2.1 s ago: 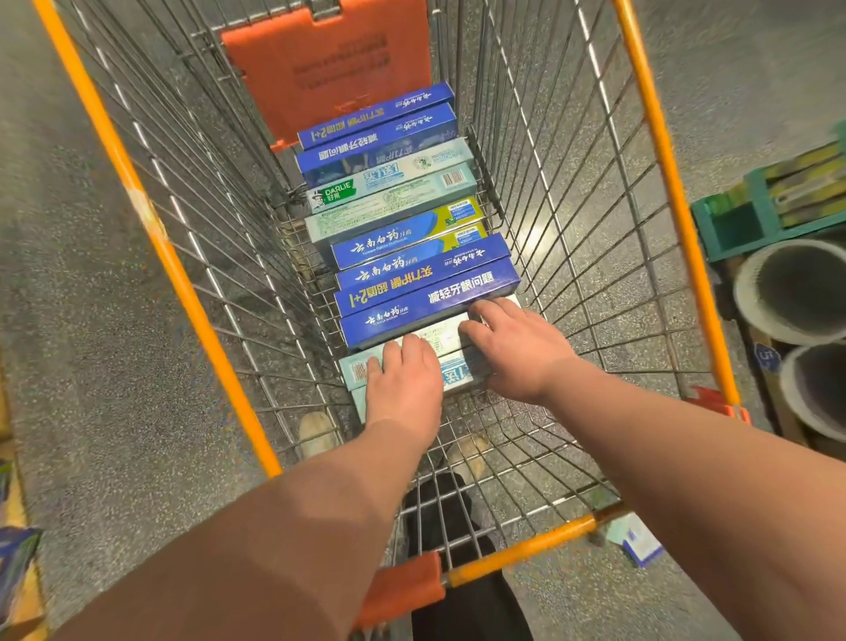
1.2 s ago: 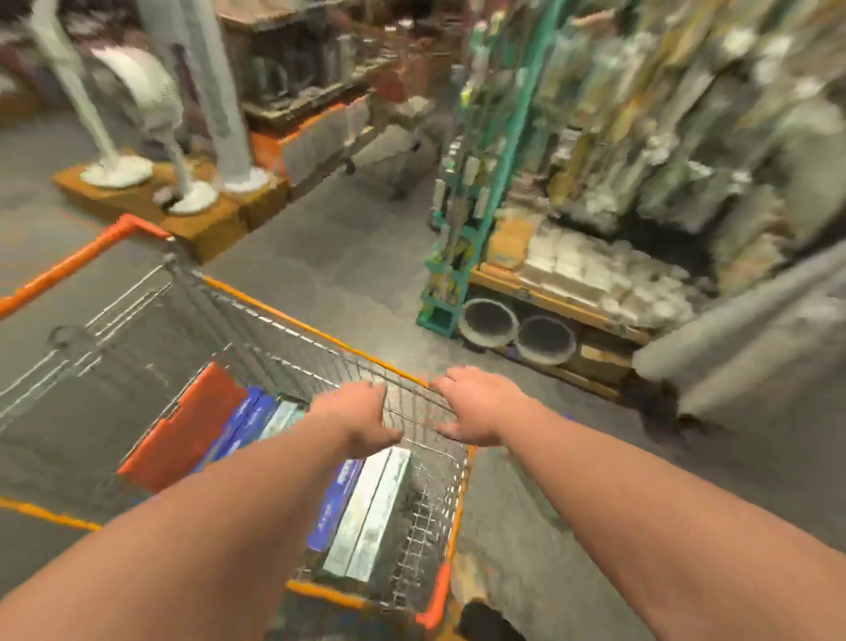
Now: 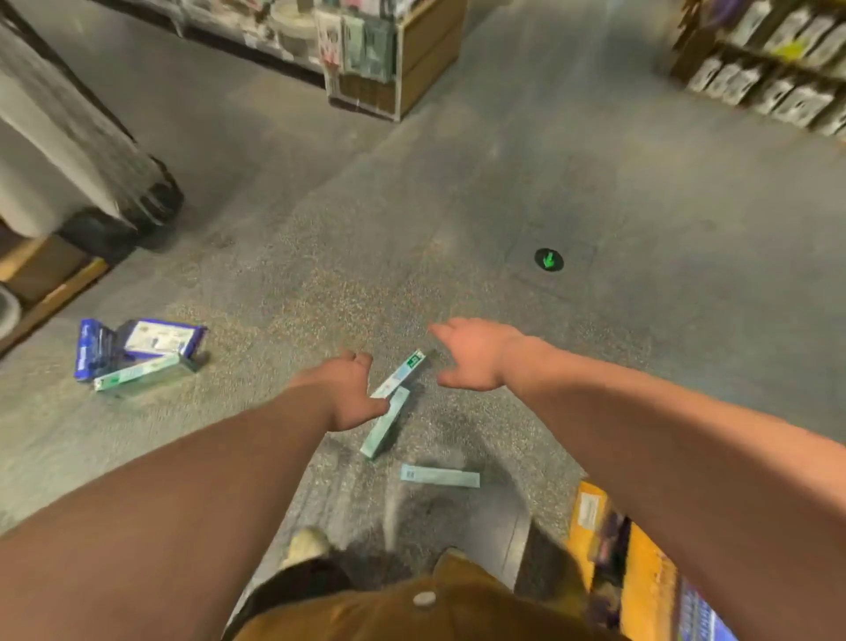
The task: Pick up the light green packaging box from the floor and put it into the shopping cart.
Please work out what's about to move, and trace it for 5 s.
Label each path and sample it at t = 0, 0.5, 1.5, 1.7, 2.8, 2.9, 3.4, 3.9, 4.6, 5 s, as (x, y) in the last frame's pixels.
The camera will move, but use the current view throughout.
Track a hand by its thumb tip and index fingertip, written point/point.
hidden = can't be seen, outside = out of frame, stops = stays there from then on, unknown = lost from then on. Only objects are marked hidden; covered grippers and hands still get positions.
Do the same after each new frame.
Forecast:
light green toothpaste box: (399, 375) (399, 375) (396, 377) (394, 377) (394, 383) (392, 382) (332, 327) (133, 266) hidden hidden
light green toothpaste box: (385, 423) (385, 423) (384, 415) (386, 404) (401, 393) (400, 392) (343, 340) (167, 297) outside hidden
left hand: (390, 401)/(368, 354) (358, 370)/(341, 357) (384, 418)/(383, 406) (390, 405)/(388, 395) (395, 401)/(381, 385) (395, 399)/(380, 384) (335, 354)/(315, 331) (165, 335)/(105, 291) unknown
right hand: (436, 375)/(436, 327) (400, 343)/(396, 314) (409, 372)/(397, 374) (405, 374)/(395, 377) (415, 386)/(394, 372) (415, 384)/(393, 372) (361, 332)/(331, 314) (210, 284)/(137, 244) outside unknown

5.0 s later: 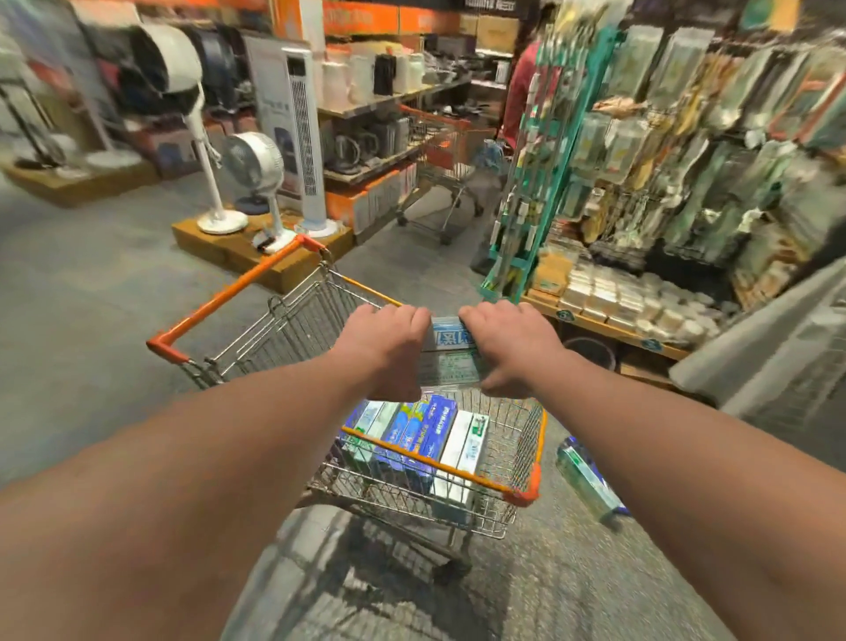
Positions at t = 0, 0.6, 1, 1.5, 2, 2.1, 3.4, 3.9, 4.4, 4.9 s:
light green toothpaste box: (449, 333) (476, 353) (491, 384) (494, 437) (487, 457) (488, 456) (498, 452) stops
light green toothpaste box: (449, 367) (486, 377) (504, 403) (508, 451) (503, 470) stops
left hand: (420, 383)/(417, 329) (481, 390)/(461, 362) (511, 412)/(479, 398) (516, 462)/(480, 447) (507, 490)/(471, 471) (508, 492)/(471, 471) (517, 367)/(502, 358) (639, 433)/(636, 407) outside outside
right hand: (473, 380)/(461, 317) (506, 370)/(482, 347) (514, 387)/(486, 376) (512, 431)/(485, 425) (508, 447)/(478, 442) (509, 445)/(479, 441) (553, 346)/(542, 333) (695, 448)/(705, 437) outside outside

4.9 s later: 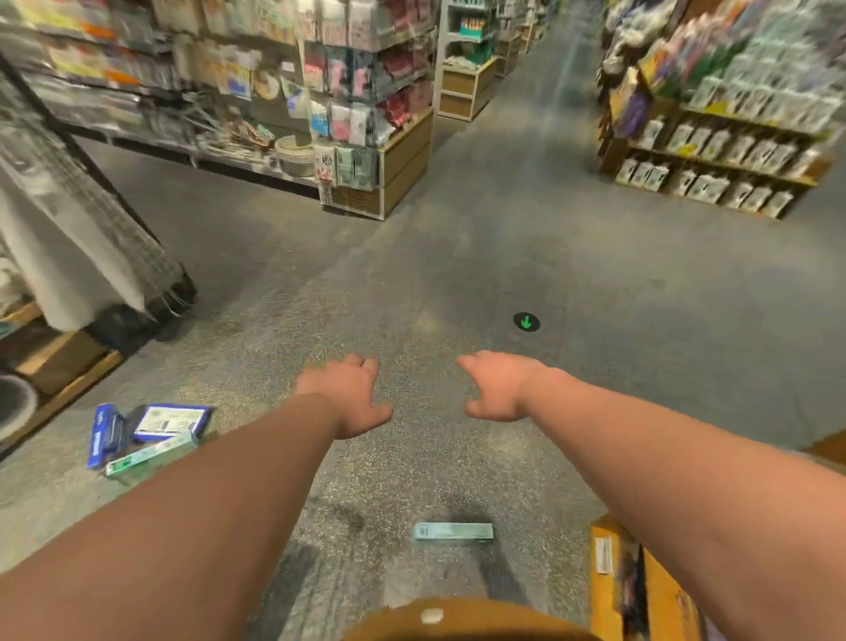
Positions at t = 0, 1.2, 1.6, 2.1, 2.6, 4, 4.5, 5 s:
light green toothpaste box: (453, 531) (453, 531) (448, 533) (407, 446) (267, 383) outside outside outside
left hand: (393, 404)/(372, 363) (442, 546)/(433, 520) (437, 542)/(435, 528) (393, 448)/(390, 443) (256, 404)/(233, 397) outside outside outside
right hand: (463, 405)/(462, 358) (468, 544)/(470, 522) (463, 538)/(458, 529) (425, 442)/(417, 439) (289, 370)/(278, 367) outside outside outside

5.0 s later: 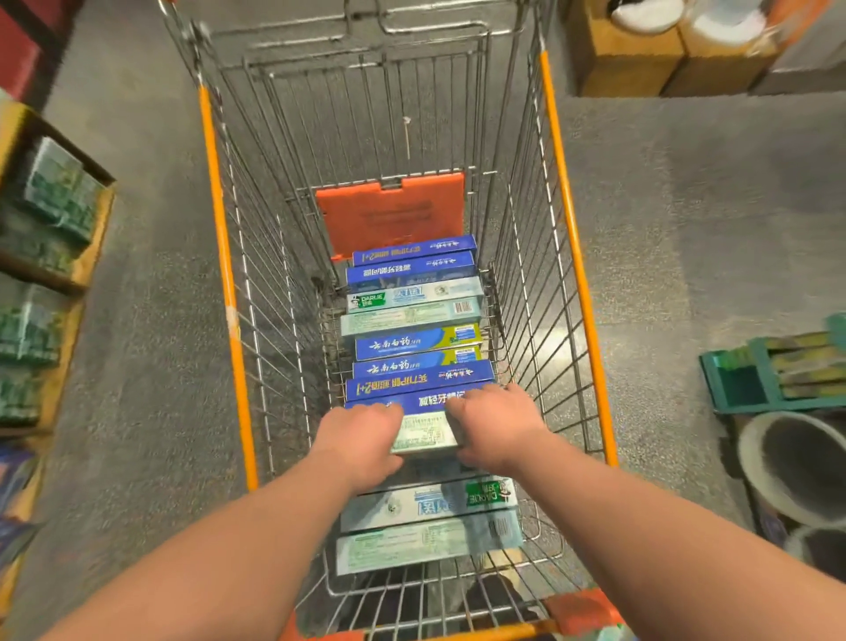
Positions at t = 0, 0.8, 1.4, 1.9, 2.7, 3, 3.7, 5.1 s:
light green toothpaste box: (423, 432) (427, 415) (417, 402) stops
light green toothpaste box: (601, 634) (601, 634) (601, 634) (601, 634) (601, 634) (592, 633) outside (433, 505)
left hand: (402, 451)/(390, 428) (424, 455)/(399, 396) outside outside outside outside outside (377, 601)/(370, 543)
right hand: (460, 442)/(457, 419) (455, 459)/(457, 376) outside outside outside outside/(608, 616) outside/(616, 617) (486, 582)/(489, 523)

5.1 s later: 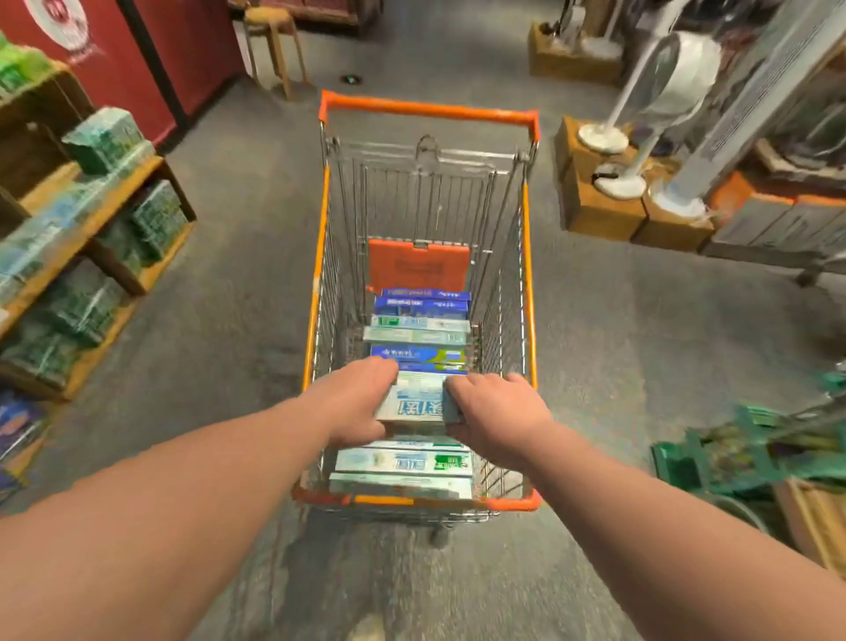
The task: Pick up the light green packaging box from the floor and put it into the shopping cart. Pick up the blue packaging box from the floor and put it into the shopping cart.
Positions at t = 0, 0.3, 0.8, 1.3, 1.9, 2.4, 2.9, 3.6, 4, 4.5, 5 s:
left hand: (383, 424)/(386, 391) (377, 423)/(378, 399) (386, 426)/(378, 395) (414, 422)/(396, 387) (649, 509)/(622, 436) outside outside outside outside outside outside
right hand: (444, 420)/(451, 394) (428, 424)/(433, 393) (426, 420)/(433, 392) (430, 421)/(442, 377) (658, 530)/(680, 458) outside outside outside outside outside outside

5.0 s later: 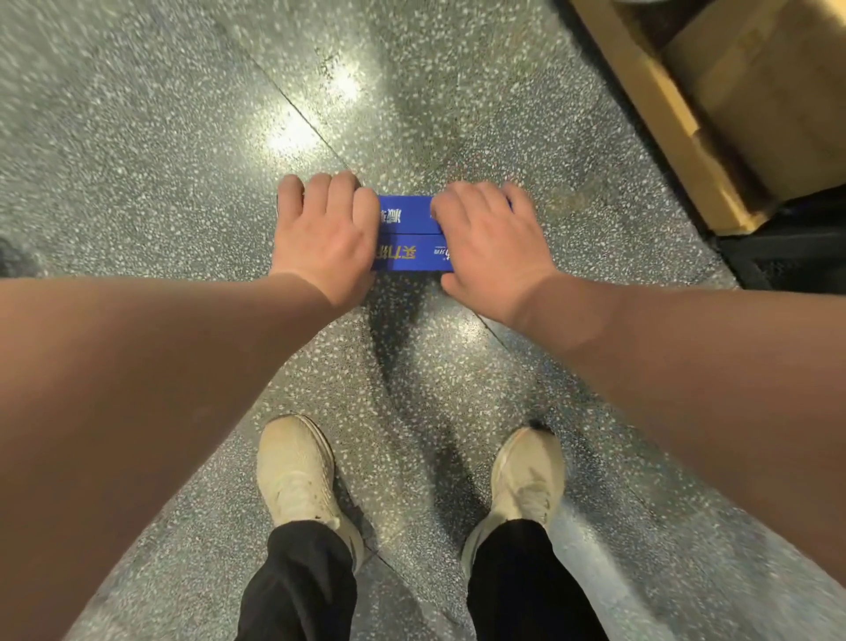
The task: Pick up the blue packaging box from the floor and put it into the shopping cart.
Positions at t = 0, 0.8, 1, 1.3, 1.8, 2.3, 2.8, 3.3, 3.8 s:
blue toothpaste box with white back panel: (410, 252) (381, 263) (256, 225) hidden hidden hidden hidden hidden hidden
blue toothpaste box: (408, 214) (378, 218) (256, 137) hidden hidden hidden hidden hidden hidden
left hand: (356, 258)/(351, 208) (344, 274)/(312, 211) (116, 231)/(27, 80) unknown
right hand: (457, 274)/(447, 211) (430, 267)/(408, 195) (331, 217)/(263, 22) unknown

